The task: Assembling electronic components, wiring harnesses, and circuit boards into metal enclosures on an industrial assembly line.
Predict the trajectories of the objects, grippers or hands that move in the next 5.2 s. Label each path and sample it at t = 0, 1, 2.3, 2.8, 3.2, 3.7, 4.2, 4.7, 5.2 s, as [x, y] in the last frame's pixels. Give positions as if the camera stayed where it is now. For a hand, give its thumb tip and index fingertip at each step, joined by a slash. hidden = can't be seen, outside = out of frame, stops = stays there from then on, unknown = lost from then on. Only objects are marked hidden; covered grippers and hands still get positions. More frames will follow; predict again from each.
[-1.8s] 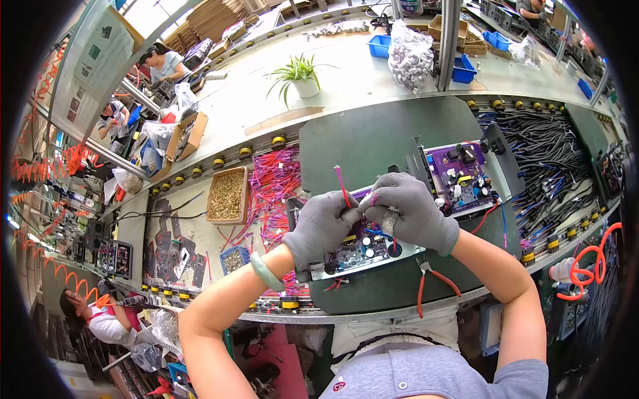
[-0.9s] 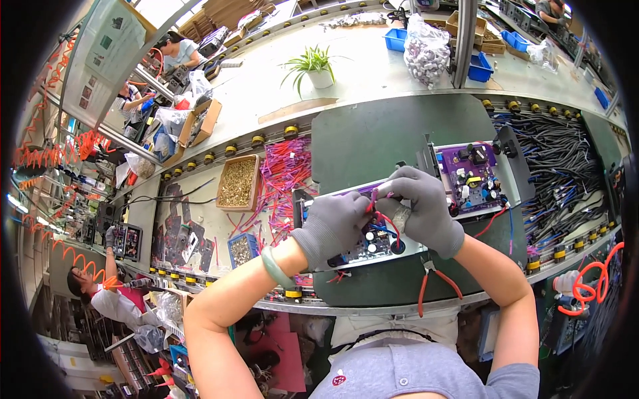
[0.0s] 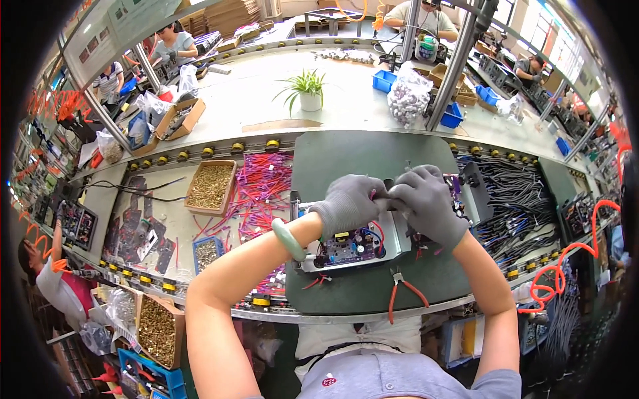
metal enclosure with purple circuit board: [348, 230] [346, 228] [347, 231] [345, 229] [348, 230] [343, 232] [339, 234] [334, 232] [333, 235]
red jumper wire with pink terminals: [373, 196] [384, 200] [384, 206] [392, 203] [383, 204] [373, 207] [368, 203] [360, 212] [362, 209]
left hand: [389, 205]/[383, 205] [380, 207]/[373, 208] [375, 212]/[371, 212] [376, 208]/[373, 206] [373, 211]/[370, 212] [371, 211]/[362, 210] [372, 206]/[367, 205] [364, 209]/[361, 205] [365, 210]/[363, 207]

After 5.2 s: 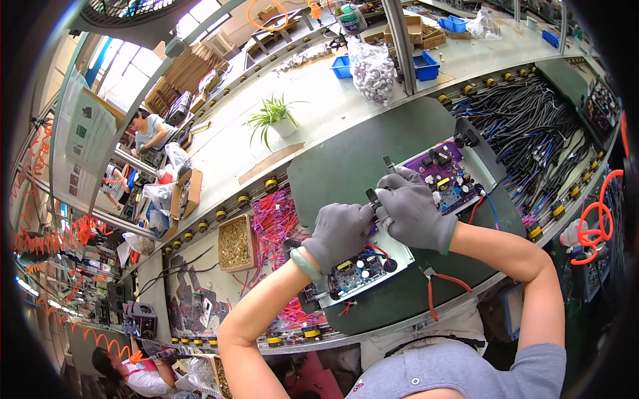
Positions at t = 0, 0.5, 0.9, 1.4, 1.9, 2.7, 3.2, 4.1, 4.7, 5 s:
metal enclosure with purple circuit board: [445, 181] [445, 181] [449, 184] [398, 206] [393, 209] [397, 209] [401, 218] [389, 223] [401, 220] [402, 226]
metal enclosure with purple circuit board: [348, 255] [345, 256] [294, 273] stops
red jumper wire with pink terminals: [362, 224] [363, 219] hidden hidden hidden hidden hidden [296, 250] stops
dark green work pallet: [389, 209] [389, 209] [404, 207] [368, 223] stops
left hand: [367, 224]/[363, 222] [360, 226]/[355, 226] [409, 202]/[396, 168] [371, 233]/[337, 189] [365, 229]/[329, 196] [365, 222]/[326, 194] [373, 249]/[331, 215] [367, 241]/[327, 208] [361, 228]/[333, 196] [397, 183]/[393, 182]
right hand: [383, 210]/[385, 199] [379, 212]/[382, 202] [481, 130]/[483, 111] [438, 194]/[446, 163] [407, 163]/[407, 158] [407, 155]/[405, 149] [401, 159]/[403, 156] [398, 164]/[394, 163] [414, 166]/[414, 163] [409, 179]/[410, 175]

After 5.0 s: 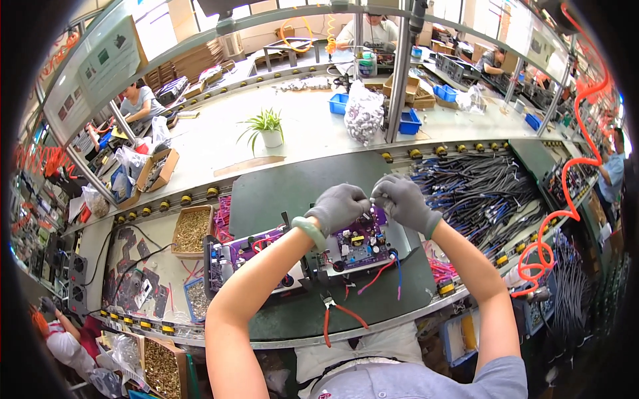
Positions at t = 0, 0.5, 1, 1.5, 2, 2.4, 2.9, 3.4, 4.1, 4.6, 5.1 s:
left hand: [367, 202]/[362, 203] [378, 201]/[368, 203] [333, 209]/[328, 195] [329, 219]/[324, 208] [323, 216]/[319, 200] [385, 287]/[394, 265] [380, 230]/[374, 228] [382, 290]/[374, 270] [374, 293]/[371, 288] [390, 264]/[384, 273] [416, 283]/[408, 266]
right hand: [377, 202]/[379, 198] [382, 201]/[380, 195] [383, 202]/[382, 204] [386, 205]/[386, 204] [383, 207]/[379, 203] [405, 272]/[402, 266] [388, 230]/[390, 225] [383, 231]/[385, 232] [386, 236]/[385, 232] [397, 268]/[392, 261] [389, 218]/[394, 218]

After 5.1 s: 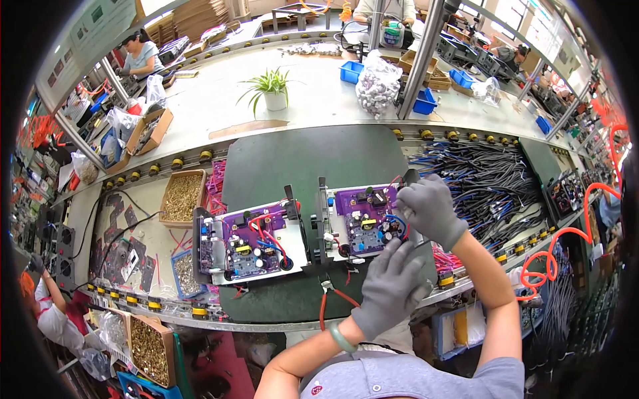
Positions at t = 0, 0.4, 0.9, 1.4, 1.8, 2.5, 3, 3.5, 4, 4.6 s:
left hand: [422, 278]/[414, 258] [408, 287]/[405, 264] [406, 298]/[407, 283] [382, 271]/[388, 266] [333, 256]/[338, 239] [322, 228]/[305, 222] [344, 186]/[329, 196] [343, 185]/[330, 196] [343, 183]/[329, 196] [326, 205]/[316, 187]
right hand: [399, 203]/[405, 203] [393, 209]/[401, 209] [394, 205]/[399, 207] [362, 258]/[360, 253] [361, 254]/[362, 248] [344, 257]/[345, 251] [340, 246]/[341, 239] [341, 247]/[343, 242] [335, 247]/[337, 240] [333, 213]/[327, 208]

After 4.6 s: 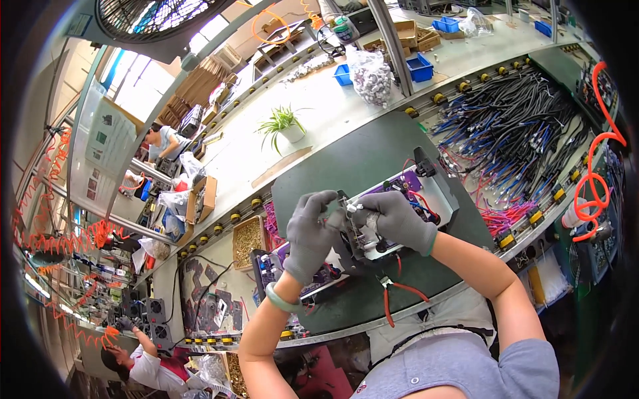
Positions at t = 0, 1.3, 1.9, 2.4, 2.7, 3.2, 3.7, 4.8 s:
metal enclosure with purple circuit board: [396, 209] [397, 213] [397, 212] [389, 214] [396, 212] [383, 215] [393, 215] [393, 215]
left hand: [347, 213]/[334, 201] [341, 211]/[338, 220] [347, 215]/[339, 211] [349, 205]/[342, 195] [361, 233]/[345, 220] [352, 233]/[340, 225] [414, 290]/[420, 277] [447, 231]/[451, 221]
right hand: [356, 217]/[352, 214] [366, 219]/[369, 216] [372, 214]/[373, 213] [360, 204]/[359, 211] [365, 217]/[362, 220] [361, 212]/[363, 211] [492, 218]/[490, 216] [470, 231]/[467, 222]

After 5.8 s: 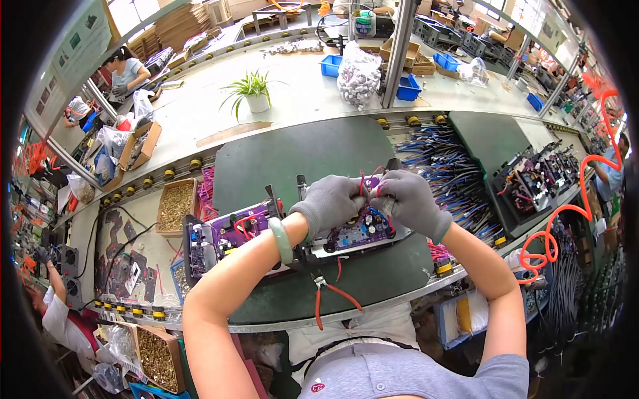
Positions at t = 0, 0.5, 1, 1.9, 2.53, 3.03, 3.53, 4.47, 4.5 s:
red jumper wire with pink terminals: [363, 191] [362, 190] [365, 193] [363, 171] [358, 182] [358, 189] [370, 199] [380, 172] [375, 170]
left hand: [361, 200]/[363, 198] [362, 199]/[363, 196] [365, 205]/[359, 201] [372, 187]/[365, 189] [362, 198]/[358, 193] [353, 207]/[346, 203] [354, 208]/[352, 203] [397, 186]/[393, 185] [393, 184]/[389, 182]
right hand: [374, 204]/[379, 194] [375, 202]/[380, 194] [383, 208]/[381, 203] [378, 193]/[380, 190] [376, 185]/[375, 182] [376, 189]/[377, 186] [379, 187]/[379, 185] [403, 179]/[397, 168] [402, 178]/[397, 169]

